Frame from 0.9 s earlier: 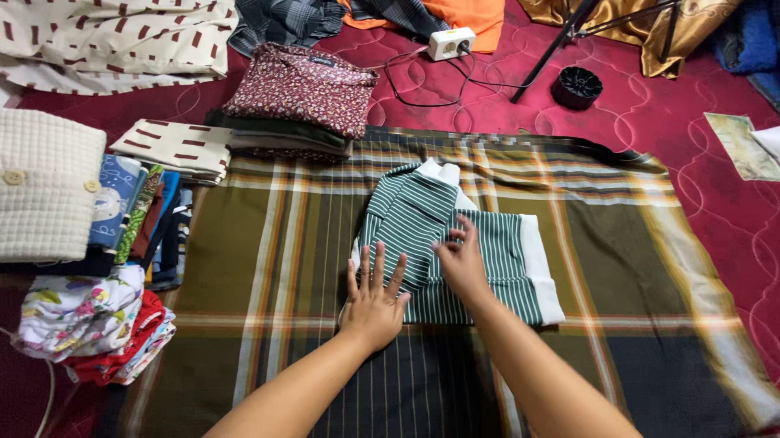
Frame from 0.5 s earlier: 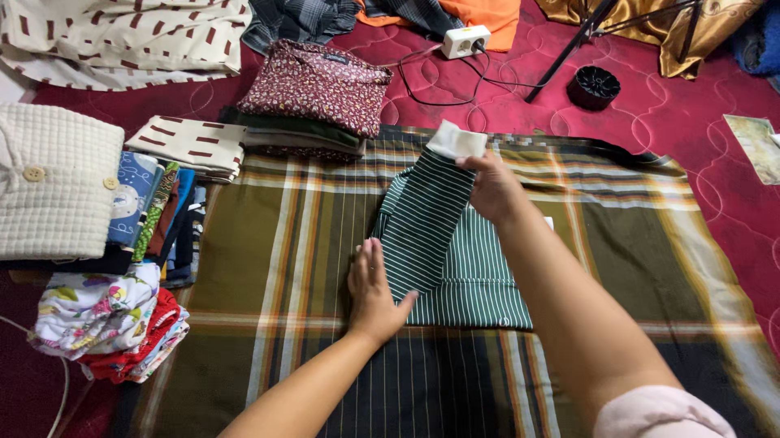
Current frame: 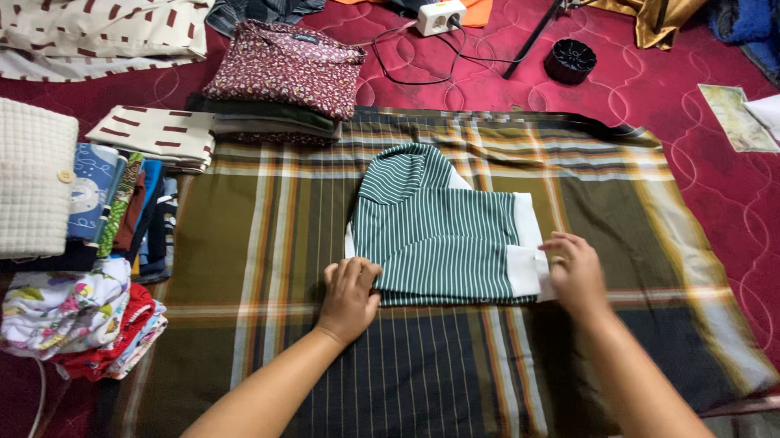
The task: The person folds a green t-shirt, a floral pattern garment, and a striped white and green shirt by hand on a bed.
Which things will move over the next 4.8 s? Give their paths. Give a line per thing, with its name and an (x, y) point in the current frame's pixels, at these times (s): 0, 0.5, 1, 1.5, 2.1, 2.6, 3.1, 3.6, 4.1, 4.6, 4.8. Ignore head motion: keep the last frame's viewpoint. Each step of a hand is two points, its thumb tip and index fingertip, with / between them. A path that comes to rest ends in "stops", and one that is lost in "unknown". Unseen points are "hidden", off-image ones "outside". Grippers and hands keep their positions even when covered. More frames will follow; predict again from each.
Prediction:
green and white striped shirt: (441, 237) (446, 238) (444, 236) (439, 231) (441, 236) (438, 238) (439, 248) (447, 266) stops
left hand: (373, 293)/(378, 272) (363, 289)/(370, 269) (410, 297)/(407, 286) (411, 304)/(421, 287) (406, 298)/(415, 251) (365, 206)/(391, 221) (355, 192)/(392, 219) (380, 250)/(358, 223) (407, 238)/(405, 231) (435, 252)/(416, 265) (436, 239)/(408, 242)
right hand: (559, 263)/(543, 248) (506, 290)/(478, 262) (465, 245)/(464, 235) (419, 256)/(428, 253) (485, 262)/(495, 232) (442, 177)/(463, 161) (443, 299)/(432, 256) (536, 247)/(530, 241) (472, 277)/(467, 247) (482, 281)/(479, 257) (533, 246)/(551, 227)

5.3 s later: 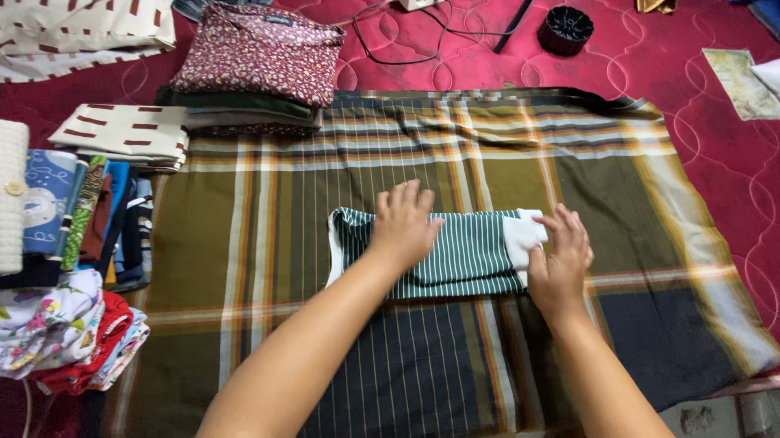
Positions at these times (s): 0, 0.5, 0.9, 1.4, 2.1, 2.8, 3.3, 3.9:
green and white striped shirt: (436, 253) (433, 255) (385, 251) (382, 259) (386, 258) (356, 252) (348, 249) (39, 137)
left hand: (439, 221)/(426, 193) (486, 254)/(461, 222) (365, 225)/(405, 223) (320, 231)/(354, 240) (411, 271)/(373, 243) (332, 254)/(341, 249) (340, 247)/(346, 245) outside
right hand: (530, 247)/(538, 222) (518, 238)/(510, 233) (401, 251)/(405, 216) (366, 271)/(373, 235) (418, 269)/(421, 254) (381, 321)/(364, 281) (340, 258)/(338, 222) (297, 215)/(298, 168)

